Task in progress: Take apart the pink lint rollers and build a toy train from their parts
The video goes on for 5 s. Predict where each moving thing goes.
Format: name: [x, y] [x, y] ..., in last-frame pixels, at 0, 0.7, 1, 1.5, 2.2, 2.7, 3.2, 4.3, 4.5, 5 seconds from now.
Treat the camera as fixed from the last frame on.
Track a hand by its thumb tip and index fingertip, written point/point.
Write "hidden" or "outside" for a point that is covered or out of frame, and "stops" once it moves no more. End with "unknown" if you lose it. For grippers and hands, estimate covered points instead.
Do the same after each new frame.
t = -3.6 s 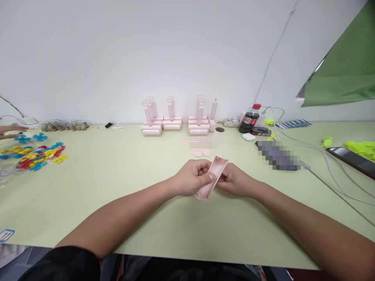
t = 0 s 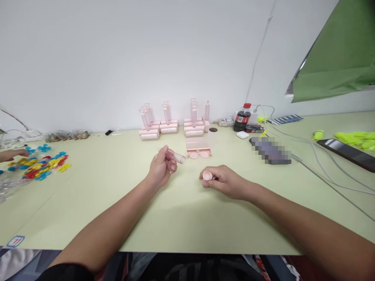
clear roller handle: [175, 156] [179, 166] [179, 166] [184, 154] [215, 141] stops
pink handle cap with heart loop: [207, 176] [200, 134] [201, 135] stops
pink roller frame: [169, 126] [169, 126] [169, 126] [169, 126] [169, 126] [169, 126] [169, 126] [172, 124] [153, 133] [169, 149]
clear roller handle: [167, 115] [167, 115] [167, 115] [167, 115] [167, 115] [167, 115] [167, 115] [160, 108] [158, 107] [158, 145]
pink handle cap with heart loop: [166, 105] [166, 105] [166, 105] [166, 105] [166, 105] [166, 105] [166, 105] [164, 104] [159, 93] [152, 122]
translucent roller cover: [169, 130] [169, 130] [169, 130] [169, 130] [169, 130] [169, 130] [169, 130] [170, 129] [154, 137] [179, 149]
left hand: [170, 146]/[172, 159] [182, 157]/[181, 165] [184, 157]/[183, 165] [198, 153]/[198, 157] [222, 171]/[209, 158] [221, 167]/[208, 155] [222, 168]/[208, 155] [171, 116]/[169, 109] [167, 109]/[168, 98] [160, 147]/[158, 135]
right hand: [202, 183]/[208, 184] [203, 138]/[203, 137] [202, 137]/[202, 135] [196, 166]/[200, 169] [213, 149]/[215, 151] [211, 148]/[213, 150] [213, 151]/[216, 155] unknown

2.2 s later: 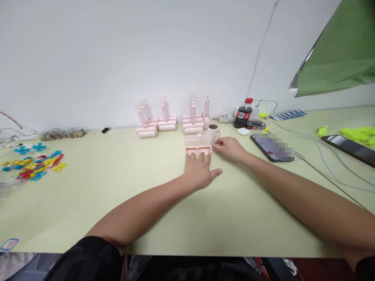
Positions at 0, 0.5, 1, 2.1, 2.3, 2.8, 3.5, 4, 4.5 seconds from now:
pink roller frame: [167, 123] [167, 123] [167, 123] [170, 121] [151, 131] [167, 147] [146, 139] stops
clear roller handle: [165, 111] [165, 111] [165, 111] [157, 104] [155, 103] [155, 143] [141, 154] [142, 155] [144, 155]
pink handle cap with heart loop: [163, 101] [163, 101] [163, 101] [161, 99] [156, 87] [148, 119] [136, 173] [137, 176] [139, 176]
translucent roller cover: [167, 127] [167, 127] [167, 127] [169, 126] [151, 135] [178, 147] [178, 140] stops
white adhesive roll: hidden hidden hidden hidden hidden [174, 147] [145, 131] stops
left hand: [222, 169]/[209, 155] [221, 165]/[207, 153] [222, 166]/[208, 152] [169, 112]/[167, 105] [165, 104]/[165, 93] [158, 146]/[155, 133] [149, 146]/[146, 152] [151, 145]/[146, 154] [152, 147]/[148, 154]

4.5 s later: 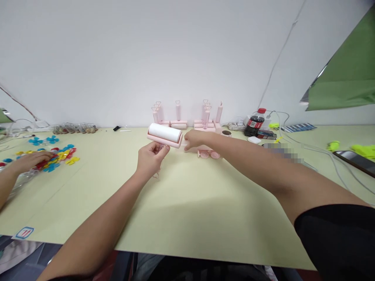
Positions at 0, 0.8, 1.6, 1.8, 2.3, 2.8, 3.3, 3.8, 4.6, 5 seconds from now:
pink roller frame: [163, 140] [165, 140] [224, 157] [229, 160] [229, 191] [234, 195] [233, 187] [232, 189] [230, 194] [230, 194]
clear roller handle: [159, 155] [160, 155] [227, 185] hidden hidden hidden hidden hidden hidden hidden
pink handle cap with heart loop: [156, 174] [157, 175] [242, 204] hidden hidden hidden hidden hidden hidden hidden
white adhesive roll: [165, 133] [167, 134] [207, 158] [209, 165] [210, 187] [207, 187] [190, 167] [193, 163] [198, 172] [198, 172]
pink round end disc: hidden hidden hidden hidden [209, 189] [207, 190] [191, 165] [182, 155] [185, 167] [185, 167]
pink round end disc: hidden hidden hidden hidden hidden hidden hidden [204, 172] [211, 175] [211, 176]
left hand: [169, 147]/[164, 154] [170, 147]/[164, 155] [214, 165]/[209, 150] [217, 174]/[210, 159] [224, 200]/[215, 185] [218, 200]/[212, 189] [203, 174]/[199, 165] [193, 157]/[183, 153] [196, 157]/[183, 161] [196, 157]/[183, 161]
right hand: [184, 152]/[187, 144] [183, 149]/[184, 141] [212, 160]/[214, 160] [217, 168]/[218, 160] [215, 194]/[215, 190] [221, 198]/[219, 195] [215, 190]/[218, 187] [207, 182]/[206, 172] [212, 181]/[205, 172] [213, 182]/[206, 174]

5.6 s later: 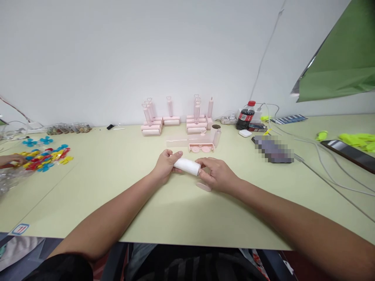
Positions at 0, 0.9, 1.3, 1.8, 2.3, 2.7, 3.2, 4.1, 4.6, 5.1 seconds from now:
pink roller frame: [204, 185] [204, 185] [204, 185] [204, 185] [204, 185] [204, 185] [204, 185] [204, 185] [211, 175] [209, 175]
white adhesive roll: [187, 166] [192, 156] [193, 159] [205, 151] [203, 153] [211, 147] [215, 144] [154, 132] [163, 136] [162, 136]
pink round end disc: [175, 162] [177, 157] [177, 159] [182, 162] [178, 161] [176, 160] [175, 159] [172, 154] stops
pink round end disc: [200, 170] [202, 166] [202, 167] [198, 168] [195, 167] [183, 159] [182, 157] [182, 156] [182, 156] hidden
left hand: [184, 151]/[172, 156] [183, 149]/[177, 152] [187, 152]/[180, 152] [183, 152]/[182, 158] [200, 166]/[192, 168] [183, 160]/[177, 162] [181, 153]/[173, 156] [157, 132]/[148, 119] [165, 136]/[158, 125] [189, 169]/[185, 158]
right hand: [200, 171]/[194, 166] [201, 165]/[198, 155] [203, 162]/[193, 156] [202, 155]/[195, 153] [205, 158]/[195, 154] [210, 151]/[203, 146] [214, 149]/[205, 149] [217, 163]/[221, 168] [221, 188]/[229, 183] [218, 183]/[226, 181]

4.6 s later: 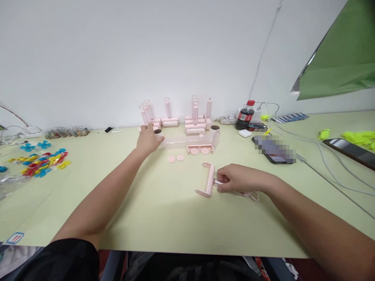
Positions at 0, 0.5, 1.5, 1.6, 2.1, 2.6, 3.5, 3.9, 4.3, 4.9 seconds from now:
pink roller frame: [209, 180] [207, 179] [195, 178] [195, 178] [194, 179] [195, 174] [188, 172] [166, 139] [173, 141] [178, 156]
clear roller handle: [229, 187] [226, 184] [212, 179] [212, 179] [210, 179] [210, 176] [205, 177] [171, 181] [164, 169] [162, 179]
left hand: [164, 138]/[156, 126] [188, 171]/[185, 160] [187, 165]/[184, 155] [187, 165]/[184, 156] [188, 164]/[184, 155] [201, 172]/[200, 171] [194, 167]/[189, 165] [165, 143]/[164, 143] [170, 143]/[167, 146] [173, 154]/[173, 157]
right hand: [221, 190]/[230, 185] [218, 185]/[226, 183] [206, 183]/[212, 179] [206, 184]/[212, 180] [205, 184]/[211, 180] [205, 181]/[208, 176] [203, 183]/[210, 185] [171, 185]/[174, 179] [164, 171]/[168, 167] [162, 184]/[164, 176]

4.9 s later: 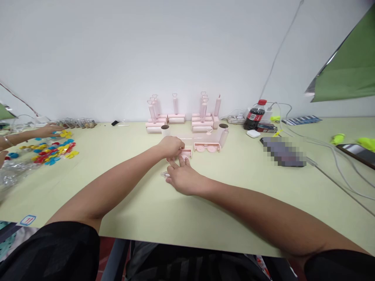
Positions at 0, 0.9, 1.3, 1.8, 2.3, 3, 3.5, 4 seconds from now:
clear roller handle: [166, 175] [171, 164] [171, 163] [171, 161] [175, 161] [184, 161] [177, 160] [152, 139]
pink handle cap with heart loop: hidden hidden hidden hidden hidden [201, 188] [195, 175] [194, 161]
pink round end disc: [184, 158] hidden hidden hidden [185, 149] stops
left hand: [179, 150]/[178, 154] [175, 151]/[177, 152] [176, 150]/[178, 150] [176, 147]/[181, 143] [182, 155]/[175, 164] [193, 165]/[181, 178] [187, 159]/[180, 176] [161, 143]/[157, 151]
right hand: [166, 179]/[168, 172] [168, 165]/[170, 159] [168, 164]/[170, 162] [168, 163]/[169, 160] [173, 169]/[172, 167] [189, 172]/[193, 175] [190, 175]/[192, 186] [191, 163]/[192, 169]

